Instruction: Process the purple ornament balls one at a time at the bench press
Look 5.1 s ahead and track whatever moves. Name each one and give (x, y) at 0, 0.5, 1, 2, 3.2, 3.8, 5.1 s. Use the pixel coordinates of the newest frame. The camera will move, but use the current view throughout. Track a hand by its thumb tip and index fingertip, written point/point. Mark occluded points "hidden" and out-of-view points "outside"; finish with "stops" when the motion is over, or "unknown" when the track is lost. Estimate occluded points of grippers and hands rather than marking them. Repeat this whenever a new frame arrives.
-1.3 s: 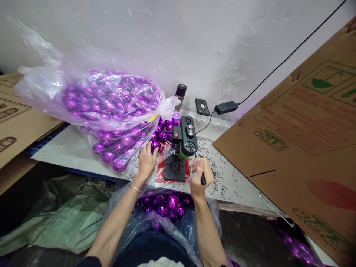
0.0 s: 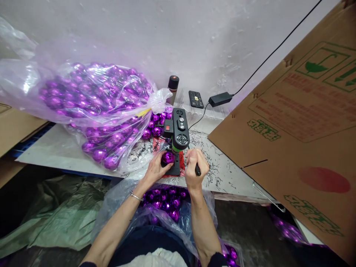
black press lever handle: (197, 170) (197, 171) (190, 178) (201, 167) (199, 167) (199, 170) (189, 179)
purple ornament ball: (146, 134) (146, 134) (146, 134) (146, 134) (156, 154) (170, 157) (172, 159)
left hand: (171, 163)/(167, 152) (173, 164)/(170, 152) (174, 165)/(170, 153) (172, 167)/(168, 156) (155, 153)/(152, 151) (171, 162)/(167, 152) (174, 165)/(168, 155)
right hand: (193, 152)/(186, 165) (193, 154)/(186, 164) (188, 165)/(180, 171) (194, 150)/(189, 165) (194, 149)/(189, 164) (194, 152)/(187, 165) (188, 167)/(180, 172)

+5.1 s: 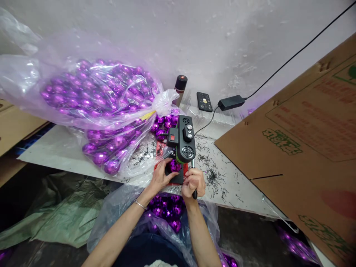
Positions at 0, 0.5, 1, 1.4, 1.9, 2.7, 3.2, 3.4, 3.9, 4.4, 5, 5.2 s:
black press lever handle: (194, 193) (190, 191) (191, 191) (188, 189) (186, 187) (209, 183) (205, 186) (204, 187) stops
purple ornament ball: hidden hidden hidden hidden hidden hidden hidden (153, 136) (148, 152) (167, 166) (173, 168) (173, 165)
left hand: (177, 172)/(172, 160) (177, 172)/(172, 160) (177, 171)/(172, 159) (177, 171)/(172, 159) (177, 170)/(172, 159) (176, 171)/(172, 159) (162, 169)/(163, 160) (160, 136)/(159, 130) (151, 147)/(150, 140) (171, 168)/(165, 157) (176, 172)/(173, 159) (176, 169)/(173, 156)
right hand: (194, 179)/(184, 183) (191, 180)/(182, 182) (192, 178)/(183, 182) (187, 180)/(181, 179) (185, 179)/(180, 179) (205, 162)/(195, 177) (201, 167)/(192, 180) stops

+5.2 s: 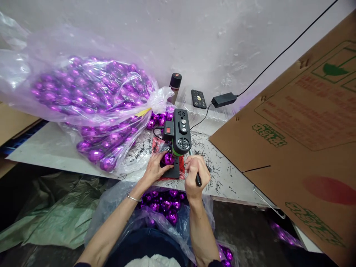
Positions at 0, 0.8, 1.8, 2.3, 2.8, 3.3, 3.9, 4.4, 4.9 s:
black press lever handle: (198, 179) (190, 184) (202, 178) (196, 181) (194, 182) (195, 181) stops
purple ornament ball: (169, 159) (171, 159) (169, 160) (165, 198) hidden hidden hidden hidden hidden
purple ornament ball: hidden hidden hidden hidden (152, 119) (148, 135) (164, 161) (168, 158) (165, 155)
left hand: (172, 165)/(169, 152) (174, 166)/(171, 154) (174, 166)/(171, 154) (151, 147)/(154, 140) (154, 122)/(148, 116) (148, 132)/(148, 130) (167, 164)/(162, 155) (171, 162)/(167, 152) (167, 158)/(164, 151)
right hand: (194, 161)/(185, 171) (189, 171)/(180, 175) (194, 160)/(188, 173) (192, 164)/(185, 175) (191, 165)/(184, 177) (192, 164)/(184, 175) (192, 162)/(184, 172) stops

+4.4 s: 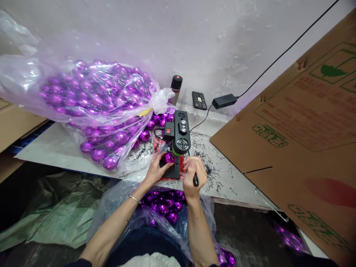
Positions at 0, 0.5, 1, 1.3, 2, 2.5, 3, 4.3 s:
left hand: (171, 163)/(168, 153) (168, 159)/(164, 151) (169, 163)/(166, 154) (171, 165)/(168, 155) (163, 155)/(163, 150) (171, 160)/(167, 153) (170, 161)/(166, 154) (171, 164)/(167, 156)
right hand: (192, 162)/(184, 172) (193, 161)/(184, 172) (193, 161)/(184, 171) (192, 162)/(184, 172) (193, 162)/(184, 172) (195, 154)/(187, 168) (195, 158)/(186, 170) (194, 160)/(185, 170)

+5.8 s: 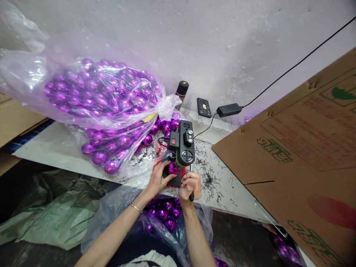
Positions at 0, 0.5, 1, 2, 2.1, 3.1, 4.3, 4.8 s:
black press lever handle: (191, 195) (206, 191) (199, 193) (198, 193) (198, 193) (200, 193) (189, 193) (200, 192)
purple ornament ball: (174, 168) (173, 170) (180, 236) stops
purple ornament ball: (147, 139) (147, 139) (147, 139) (158, 165) (160, 167) (173, 168) (174, 168) (170, 185)
left hand: (174, 174)/(171, 163) (174, 174)/(170, 163) (152, 158)/(152, 150) (156, 163)/(158, 161) (159, 165)/(160, 162) (175, 174)/(171, 161) (175, 174)/(172, 161) (172, 195)/(170, 178)
right hand: (191, 183)/(181, 185) (201, 171)/(191, 184) (197, 175)/(187, 183) (196, 176)/(186, 185) (197, 175)/(187, 185) (197, 175)/(188, 184) (190, 183)/(181, 186) (198, 174)/(188, 184)

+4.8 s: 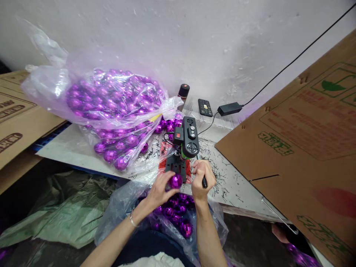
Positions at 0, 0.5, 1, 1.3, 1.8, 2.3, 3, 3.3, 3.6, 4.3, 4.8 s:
black press lever handle: (204, 181) (202, 182) (201, 183) (203, 181) (209, 176) (208, 178) (206, 179) (206, 180) (206, 179) (197, 185) (196, 187)
purple ornament ball: (144, 148) (143, 145) (150, 148) (153, 149) (169, 160) (176, 162) (172, 159) (173, 161) (178, 163) stops
left hand: (178, 190)/(175, 174) (146, 149)/(146, 145) (152, 152)/(152, 144) (153, 147)/(151, 141) (169, 160)/(166, 155) (177, 168)/(172, 157) (172, 162)/(169, 154) (174, 165)/(171, 156) (181, 169)/(177, 158) stops
right hand: (201, 164)/(193, 175) (199, 166)/(192, 177) (198, 167)/(191, 177) (200, 164)/(193, 176) (203, 158)/(198, 173) (202, 160)/(196, 174) (202, 162)/(196, 174) (201, 162)/(195, 174) (202, 162)/(196, 174) (196, 172)/(188, 177) (195, 174)/(186, 178)

